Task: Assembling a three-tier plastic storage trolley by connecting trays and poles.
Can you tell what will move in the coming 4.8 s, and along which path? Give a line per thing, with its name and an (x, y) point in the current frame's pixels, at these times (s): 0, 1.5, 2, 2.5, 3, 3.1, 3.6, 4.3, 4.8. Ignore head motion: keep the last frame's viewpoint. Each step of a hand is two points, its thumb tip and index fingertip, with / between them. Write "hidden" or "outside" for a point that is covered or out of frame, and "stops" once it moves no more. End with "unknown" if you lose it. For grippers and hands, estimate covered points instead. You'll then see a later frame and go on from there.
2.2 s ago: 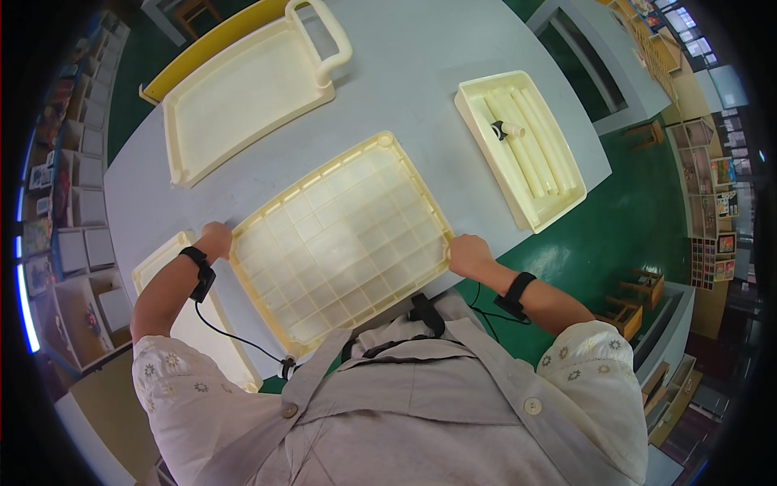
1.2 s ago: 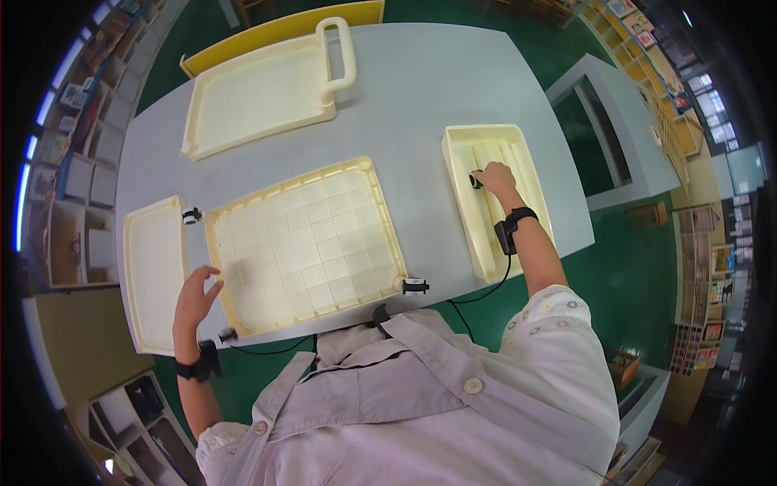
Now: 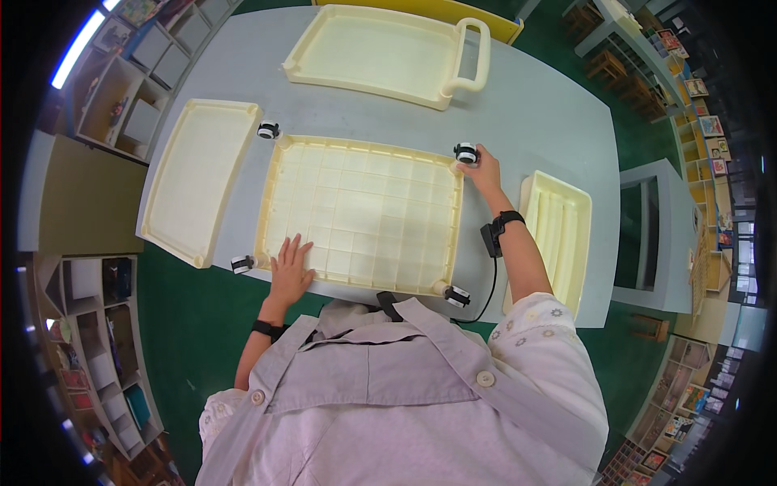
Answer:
cream wheeled base tray: (361, 216) (361, 216) (361, 216) (366, 201) (364, 192) (375, 195) (384, 195) (380, 189) (380, 189)
black and white caster wheel: (466, 154) (463, 171) (474, 160) (487, 158) (471, 282) hidden hidden hidden hidden
right hand: (458, 161)/(471, 150) (461, 153)/(466, 157) (482, 155)/(477, 178) (482, 199)/(469, 213) (540, 200)/(507, 183) (511, 214)/(504, 188) (474, 232)/(492, 203) (508, 248)/(527, 248) (508, 247)/(527, 240)

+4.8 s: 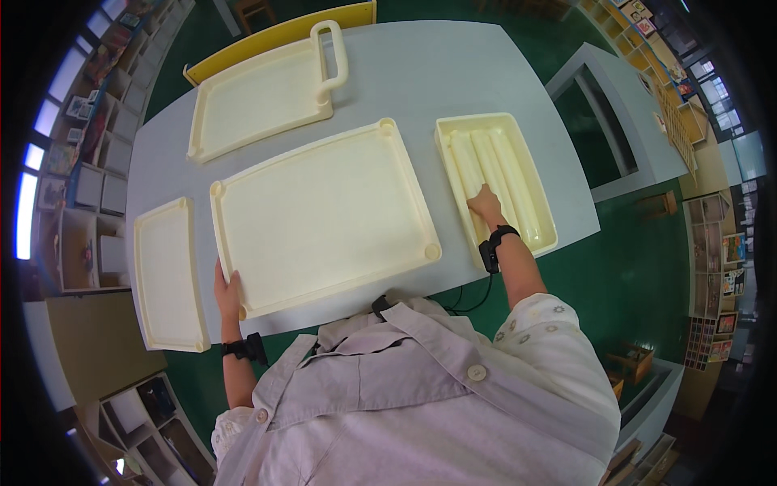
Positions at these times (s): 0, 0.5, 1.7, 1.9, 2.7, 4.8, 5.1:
cream plastic pole: hidden (451, 159) (174, 312) (177, 316) (194, 313) (192, 333) (195, 338)
cream plastic pole: hidden (474, 155) (516, 208) (511, 213) (537, 208) (508, 249) (495, 265)
cream plastic pole: hidden (462, 131) (508, 181) (501, 184) (542, 179) (507, 213) (492, 237)
left hand: (234, 272)/(221, 254) (239, 265)/(224, 240) (159, 286)/(164, 296) (178, 294)/(180, 304) (201, 295)/(198, 302) (190, 320)/(190, 328) (195, 326)/(194, 333)
right hand: (467, 204)/(483, 188) (453, 178)/(465, 147) (480, 216)/(487, 175) (483, 226)/(487, 183) (497, 205)/(512, 188) (458, 238)/(471, 216) (446, 247)/(455, 227)

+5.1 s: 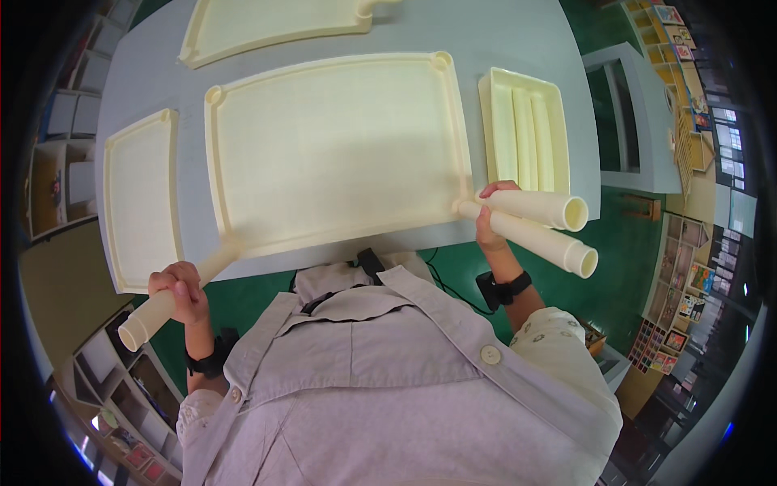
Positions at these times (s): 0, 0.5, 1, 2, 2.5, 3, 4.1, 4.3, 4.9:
cream wheeled base tray: (338, 151) (338, 151) (335, 138) (297, 118) (252, 159) (252, 152) (261, 134) (279, 133) (332, 114)
cream plastic pole: (180, 295) (188, 296) (177, 252) outside stops
cream plastic pole: (528, 236) (535, 219) (530, 202) (324, 324) (210, 366) (175, 342) (169, 319) (158, 307) (152, 178)
cream plastic pole: (532, 207) (529, 188) (524, 171) (326, 222) (412, 109) (442, 144) (423, 158) (429, 198) (368, 253)
left hand: (178, 278)/(175, 285) (197, 286)/(192, 290) (184, 248)/(180, 256) (354, 312)/(343, 302) (197, 332)/(206, 337) (171, 297)/(179, 308) (175, 275)/(179, 286) (169, 265)/(171, 276) (158, 147)/(155, 164)
right hand: (481, 204)/(496, 186) (486, 199)/(498, 178) (483, 186)/(505, 168) (351, 239)/(344, 210) (365, 149)/(371, 143) (388, 169)/(395, 168) (365, 182)/(376, 181) (369, 204)/(380, 205) (349, 270)/(356, 260)

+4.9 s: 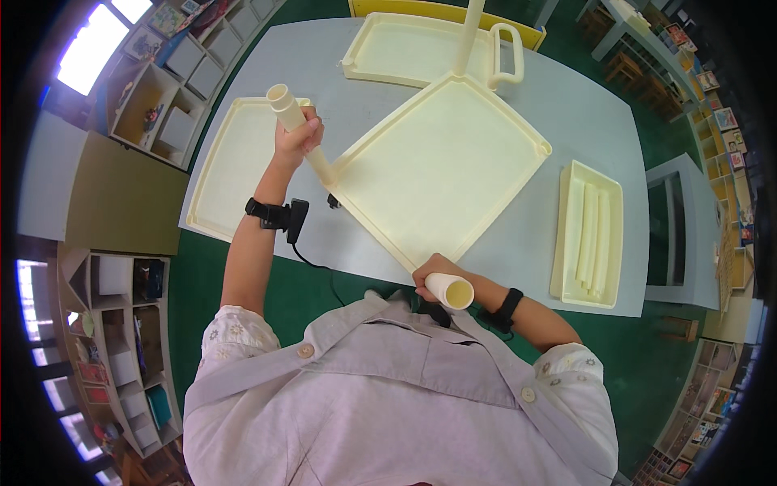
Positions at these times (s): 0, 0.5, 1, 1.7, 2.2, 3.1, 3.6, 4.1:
cream wheeled base tray: (439, 170) (439, 176) (441, 203) (432, 176) stops
cream plastic pole: (302, 136) (294, 138) (340, 55) stops
cream plastic pole: (442, 286) (437, 296) (329, 323) (300, 227) (293, 205) (287, 195) stops
cream plastic pole: hidden hidden hidden (598, 241) (580, 229) (594, 224) (587, 251) (569, 258)
left hand: (315, 119)/(303, 131) (301, 114)/(298, 128) (304, 137)/(298, 116) (302, 204)/(297, 208) (286, 195)/(281, 202) (289, 182)/(284, 189) (286, 183)/(282, 190) (292, 191)/(290, 193)
right hand: (420, 295)/(429, 289) (412, 305)/(417, 294) (349, 315)/(340, 304) (494, 199)/(488, 194) (561, 238)/(580, 232) (564, 220)/(569, 224) (547, 239)/(551, 245) (534, 245)/(546, 243)

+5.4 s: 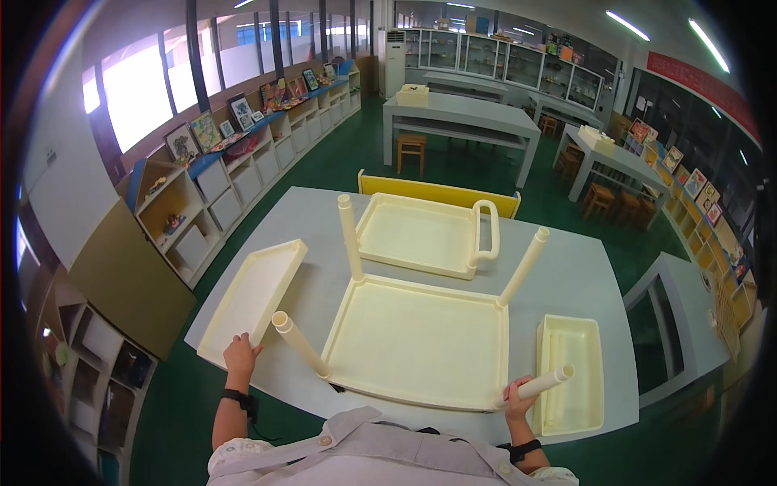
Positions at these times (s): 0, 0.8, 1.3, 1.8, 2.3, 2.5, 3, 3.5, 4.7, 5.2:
cream plastic pole: (301, 344) (301, 344) (301, 344) (301, 344) (301, 344) (301, 344) (301, 344) (301, 344) (301, 344) (286, 335)
cream shelf tray: (253, 301) (226, 210) (485, 219) (498, 249) (451, 257) (457, 264) (482, 283) (476, 309) (450, 280) (454, 273)
left hand: (257, 345)/(243, 334) (179, 279)/(168, 274) (303, 298)/(276, 268) (296, 247)/(281, 223) (329, 292)/(321, 267) (331, 305)/(317, 271) (322, 305)/(309, 270) (315, 321)/(307, 290) (293, 289)/(291, 270) (268, 297)/(252, 262)
right hand: (512, 381)/(518, 383) (641, 382)/(634, 364) (658, 173)/(595, 156) (658, 221)/(622, 220) (574, 270)/(551, 269) (577, 272)/(555, 274) (606, 286)/(580, 283) (595, 334)/(570, 329) (602, 360)/(607, 319) (575, 334)/(563, 335)

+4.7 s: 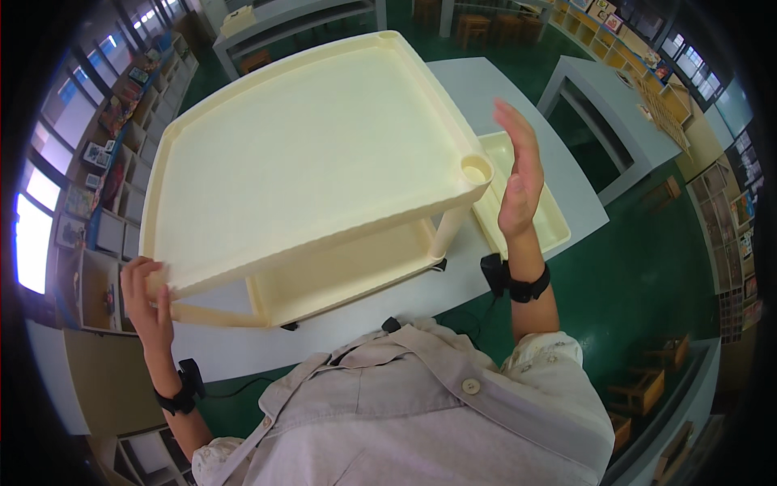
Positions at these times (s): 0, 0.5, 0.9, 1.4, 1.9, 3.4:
cream wheeled base tray: (344, 267) (344, 267) (344, 267) (344, 267) (344, 267) (268, 304)
cream plastic pole: (212, 317) (208, 317) (208, 307) (221, 316) (198, 335) hidden
cream shelf tray: (313, 164) (283, 160) (246, 187) (236, 202) (239, 195) (250, 204)
left hand: (165, 280)/(155, 265) (168, 299)/(144, 279) (203, 280)/(179, 265) (214, 278)/(206, 268) (155, 256)/(150, 214) (169, 234)/(169, 223)
right hand: (507, 172)/(492, 121) (460, 153)/(446, 160) (367, 201)/(354, 174) (289, 243)/(264, 231) (287, 248)/(271, 237) (342, 189)/(318, 186)

